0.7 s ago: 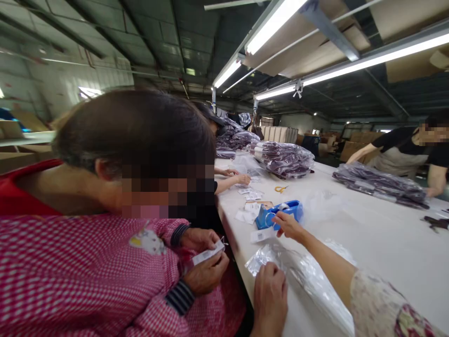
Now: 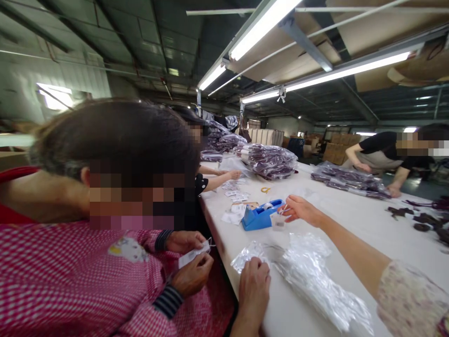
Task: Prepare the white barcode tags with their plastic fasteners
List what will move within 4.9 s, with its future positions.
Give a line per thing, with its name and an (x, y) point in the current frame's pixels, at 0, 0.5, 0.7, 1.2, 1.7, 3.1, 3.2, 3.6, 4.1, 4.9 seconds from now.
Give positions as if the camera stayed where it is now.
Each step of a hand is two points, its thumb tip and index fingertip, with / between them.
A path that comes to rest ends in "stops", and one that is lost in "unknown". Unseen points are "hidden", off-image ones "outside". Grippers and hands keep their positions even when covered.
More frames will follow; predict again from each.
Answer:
white barcode tag with string fastener: (278, 222) (330, 276) (348, 313) (376, 335) outside outside outside outside (411, 294) outside
small clear plastic sleeve: hidden hidden hidden hidden hidden hidden hidden hidden (347, 286) (382, 290)
left hand: (266, 277)/(271, 277) (304, 287)/(311, 260) (361, 315)/(362, 313) (382, 326)/(375, 329) outside outside unknown
right hand: (282, 200)/(279, 205) (348, 233)/(351, 240) (367, 265)/(369, 277) (384, 289)/(364, 286) (421, 266)/(412, 263) outside outside (423, 336)/outside (430, 296)/(423, 313) outside

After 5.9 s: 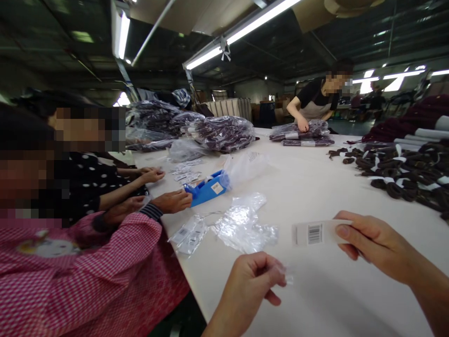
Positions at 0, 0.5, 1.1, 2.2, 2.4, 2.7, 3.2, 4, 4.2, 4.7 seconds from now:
white barcode tag with string fastener: (318, 233) (307, 247) (305, 256) (302, 258) (302, 258) (301, 261) (299, 267) (292, 273) (294, 267) (291, 266)
small clear plastic sleeve: (285, 277) (289, 289) (285, 298) (283, 285) (285, 286) (284, 280) (287, 284) (286, 291) (286, 284) (284, 272)
left hand: (285, 272)/(286, 279) (291, 284)/(292, 290) (288, 283)/(292, 292) (282, 269)/(292, 285) (283, 271)/(290, 285) (280, 269)/(288, 279) (286, 271)/(292, 274) (288, 274)/(293, 278) (287, 275)/(292, 271) (283, 272)/(286, 263)
right hand: (336, 229)/(351, 254) (325, 240)/(340, 262) (319, 246)/(338, 267) (315, 248)/(330, 265) (313, 248)/(330, 266) (315, 253)/(328, 267) (311, 258)/(325, 270) (301, 257)/(296, 261) (303, 253)/(304, 265) (306, 260)/(300, 266)

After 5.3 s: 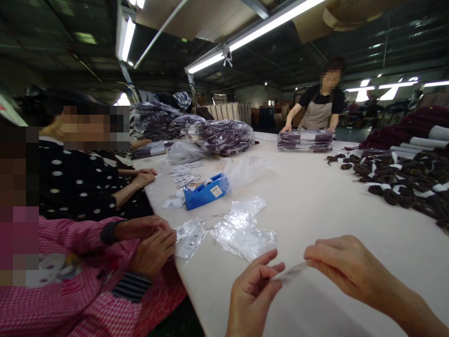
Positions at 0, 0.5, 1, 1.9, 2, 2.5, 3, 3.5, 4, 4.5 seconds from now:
white barcode tag with string fastener: (293, 271) (298, 280) (293, 269) (311, 279) (310, 280) (307, 270) (304, 273) (302, 280) (304, 273) (300, 278)
small clear plastic sleeve: (282, 279) (283, 280) (284, 277) (301, 325) (301, 327) (295, 306) (294, 301) (297, 317) (298, 300) outside
left hand: (283, 282)/(281, 281) (276, 284)/(281, 278) (284, 274)/(288, 274) (303, 286)/(314, 304) (303, 288)/(315, 302) (304, 310)/(301, 283) (298, 293)/(293, 287) (301, 292)/(299, 291) (296, 282)/(301, 292) (301, 310)/(304, 291)
right hand: (310, 262)/(307, 266) (321, 278)/(311, 279) (308, 263)/(313, 279) (319, 258)/(336, 268) (320, 258)/(338, 268) (319, 250)/(338, 264) (316, 252)/(337, 264) (310, 260)/(331, 271) (315, 256)/(334, 268) (311, 258)/(330, 270)

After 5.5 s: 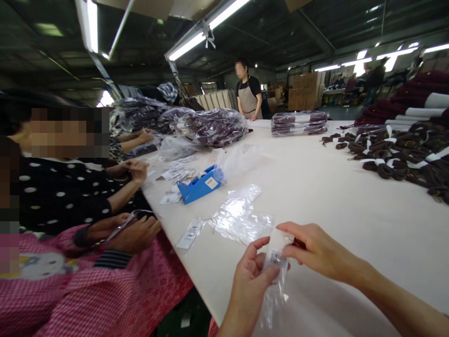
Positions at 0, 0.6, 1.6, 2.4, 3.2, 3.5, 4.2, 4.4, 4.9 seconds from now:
white barcode tag with string fastener: (279, 251) (277, 253) (271, 263) (278, 251) (276, 259) (279, 263) (274, 273) (273, 273) (259, 288)
small clear plastic sleeve: (274, 288) (272, 274) (270, 272) (272, 271) (273, 269) (277, 267) (274, 277) (271, 277) (257, 290)
left hand: (282, 264)/(270, 240) (273, 282)/(277, 274) (273, 261)/(275, 264) (266, 266)/(272, 278) (266, 267)/(271, 274) (279, 288)/(274, 276) (273, 282)/(277, 275) (278, 289)/(279, 276) (256, 298)/(257, 296)
right hand: (286, 251)/(278, 245) (287, 239)/(278, 235) (280, 252)/(282, 264) (285, 232)/(285, 237) (281, 243)/(278, 239) (283, 238)/(285, 249) (279, 261)/(286, 266) (279, 259)/(287, 261) (276, 264)/(283, 273)

